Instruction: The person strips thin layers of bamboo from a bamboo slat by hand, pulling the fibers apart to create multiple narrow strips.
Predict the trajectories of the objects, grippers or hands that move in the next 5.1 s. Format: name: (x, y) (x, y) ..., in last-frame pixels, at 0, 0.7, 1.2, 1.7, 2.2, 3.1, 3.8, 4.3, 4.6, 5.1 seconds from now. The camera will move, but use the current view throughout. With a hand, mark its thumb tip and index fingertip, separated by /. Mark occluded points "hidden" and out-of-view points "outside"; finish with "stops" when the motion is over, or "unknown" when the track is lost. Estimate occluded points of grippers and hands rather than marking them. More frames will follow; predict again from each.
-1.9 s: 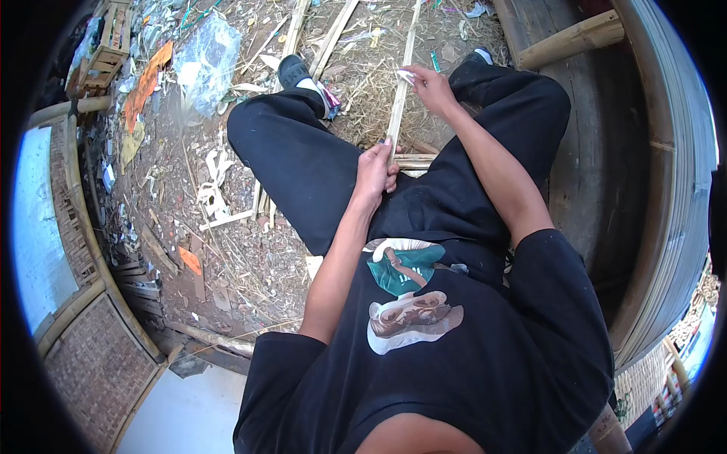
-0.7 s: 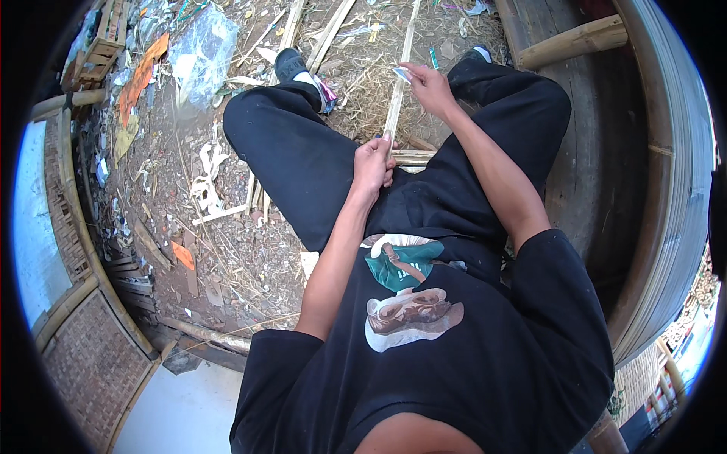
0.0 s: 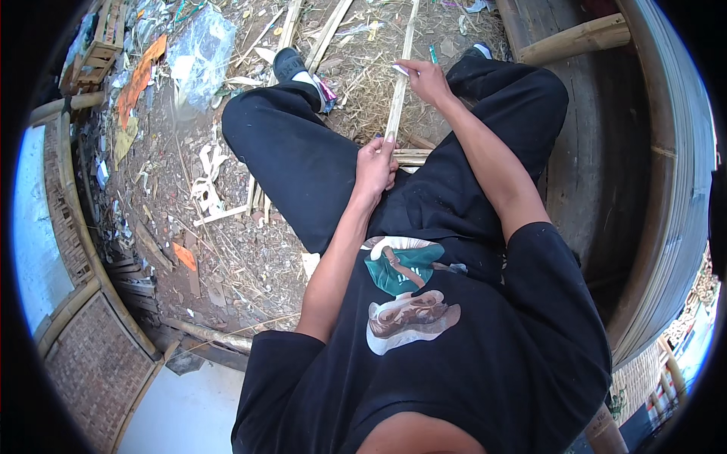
long pale bamboo slat: (400, 85) (402, 88) (396, 87) (400, 85) (402, 86) (404, 83) (403, 80) (396, 72) (393, 70) (400, 73)
small metal blade: (401, 70) (407, 78) (400, 78) (407, 77) (415, 86) (430, 147) (438, 210) (449, 74) (438, 68) (413, 67)
left hand: (392, 133)/(399, 146) (391, 136)/(398, 148) (389, 134)/(394, 148) (390, 135)/(394, 149) (390, 133)/(395, 145) (392, 130)/(398, 140) (389, 111)/(403, 132) (377, 107)/(392, 122) (373, 110)/(389, 125) (379, 113)/(392, 128)
right hand: (409, 66)/(397, 59) (408, 75)/(398, 69) (401, 77)/(398, 72) (401, 74)/(401, 73) (406, 81)/(405, 76) (433, 143)/(431, 125) (444, 207)/(445, 186) (441, 76)/(443, 58) (432, 75)/(440, 59) (406, 62)/(414, 71)

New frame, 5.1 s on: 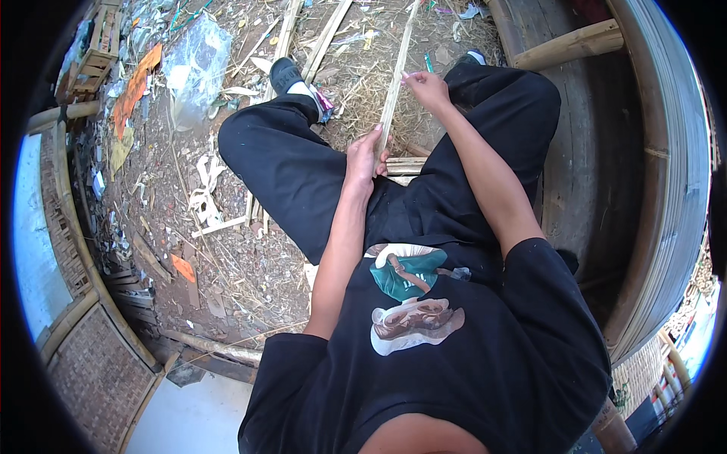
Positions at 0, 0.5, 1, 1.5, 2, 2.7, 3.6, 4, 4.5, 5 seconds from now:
small metal blade: (407, 77) (394, 82) (399, 79) (418, 89) (436, 85) (403, 80) (424, 88) (412, 89) (393, 87) (395, 81)
left hand: (376, 125)/(388, 139) (378, 127)/(391, 139) (380, 130)/(391, 138) (380, 130)/(391, 138) (374, 125)/(390, 138) (381, 130)/(391, 138) (377, 127)/(390, 139) (377, 127)/(390, 138) (380, 129)/(392, 140) (392, 132)/(402, 141)
right hand: (400, 72)/(408, 81) (390, 77)/(401, 87) (399, 74)/(401, 78) (419, 87)/(422, 98) (426, 76)/(434, 78) (401, 76)/(403, 81) (421, 84)/(431, 76) (405, 92)/(408, 86) (398, 86)/(399, 83) (403, 79)/(390, 71)

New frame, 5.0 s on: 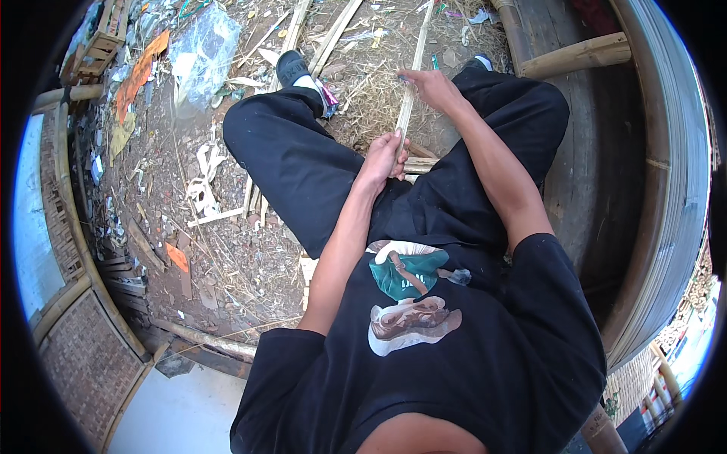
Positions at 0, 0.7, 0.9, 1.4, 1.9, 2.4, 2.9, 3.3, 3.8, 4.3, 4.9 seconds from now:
small metal blade: (404, 79) (404, 86) (407, 88) (406, 85) (401, 101) (395, 119) (454, 78) (410, 80) (404, 92) (408, 94) (425, 82)
left hand: (399, 130)/(408, 139) (407, 138)/(402, 142) (407, 140)/(400, 140) (403, 140)/(398, 143) (397, 134)/(397, 143) (396, 137)/(395, 149) (407, 136)/(405, 149) stops
right hand: (413, 78)/(400, 69) (407, 82)/(394, 76) (407, 86)/(394, 81) (403, 86)/(394, 79) (401, 82)/(397, 81) (391, 109)/(384, 104) (446, 72)/(452, 63) (413, 83)/(407, 72) (395, 91)/(394, 81) (400, 87)/(394, 83) (427, 82)/(414, 73)

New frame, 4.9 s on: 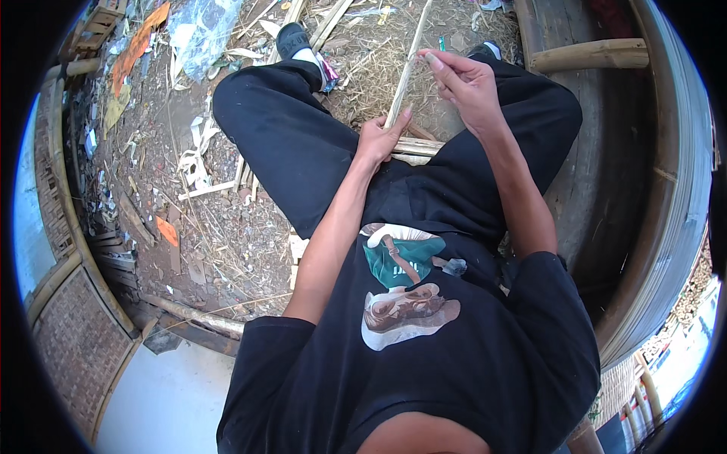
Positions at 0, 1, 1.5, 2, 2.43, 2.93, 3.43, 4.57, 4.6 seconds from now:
small metal blade: (433, 60) (413, 65) (411, 72) (410, 78) (416, 75) (430, 104) (440, 70) (414, 72) (413, 76)
left hand: (408, 108)/(403, 127) (390, 100)/(412, 118) (390, 96)/(409, 119) (386, 97)/(408, 120) (386, 99)/(406, 119) (365, 93)/(399, 115) (386, 95)/(407, 112) (380, 90)/(407, 115) (379, 90)/(406, 114)
right hand: (435, 60)/(422, 50) (424, 65)/(409, 53) (415, 66)/(404, 59) (411, 75)/(402, 67) (406, 69)/(406, 67) (407, 97)/(401, 94) (433, 65)/(430, 54) (419, 70)/(405, 62) (417, 72)/(404, 64)

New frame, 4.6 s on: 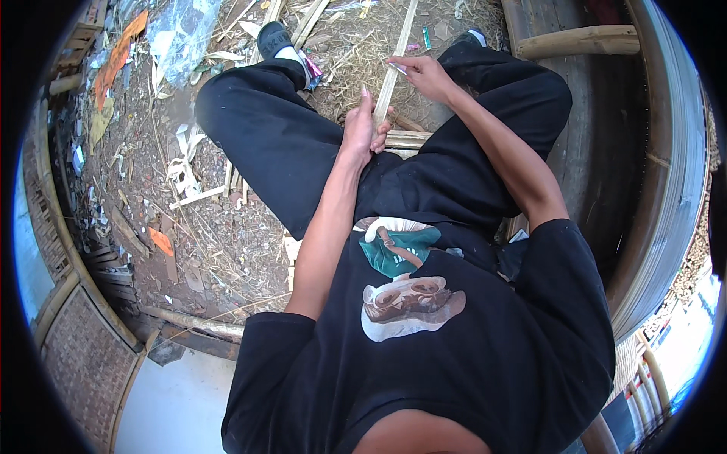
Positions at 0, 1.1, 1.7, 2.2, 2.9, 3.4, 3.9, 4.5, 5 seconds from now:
long pale bamboo slat: (395, 65) (400, 72) (411, 78) (413, 83) (401, 70) (400, 61) (399, 64) (398, 70) (394, 69)
small metal blade: (398, 68) (408, 69) (435, 103) hidden hidden hidden (400, 51) (396, 57) (401, 61)
thin bamboo fiber: hidden hidden hidden (409, 128) (444, 126) hidden hidden hidden hidden
left hand: (364, 85)/(393, 108) (388, 90)/(397, 95) (398, 85)/(412, 94) (405, 84)/(415, 101) (395, 77)/(401, 93) (397, 81)/(399, 84) (403, 97)/(405, 88) (375, 81)/(398, 93) (372, 77)/(394, 87)
right hand: (402, 64)/(387, 56) (396, 65)/(401, 63) (415, 93)/(418, 92) (422, 125)/(421, 122) (476, 122)/(475, 122) (424, 54)/(421, 39) (406, 49)/(389, 41) (403, 52)/(386, 45) (405, 60)/(387, 48)

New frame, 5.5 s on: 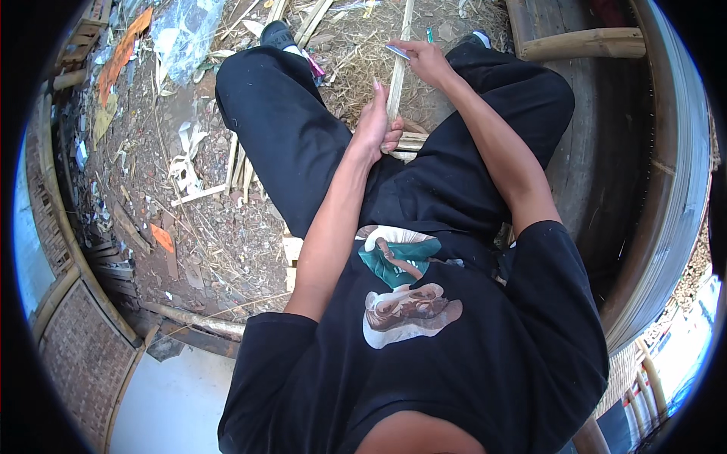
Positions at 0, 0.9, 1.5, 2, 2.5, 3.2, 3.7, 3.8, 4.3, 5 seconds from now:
small metal blade: (398, 51) (402, 63) (404, 71) (447, 60) (415, 52) (394, 43) (397, 51) (398, 52) (401, 54) (408, 67)
right hand: (407, 48)/(389, 37) (391, 59)/(388, 49) (394, 65)/(396, 63) (431, 56)/(441, 52) (418, 46)/(410, 35) (404, 39)/(387, 33) (401, 48)/(388, 39) (400, 49)/(389, 42) (391, 52)/(390, 43) (393, 61)/(397, 60)

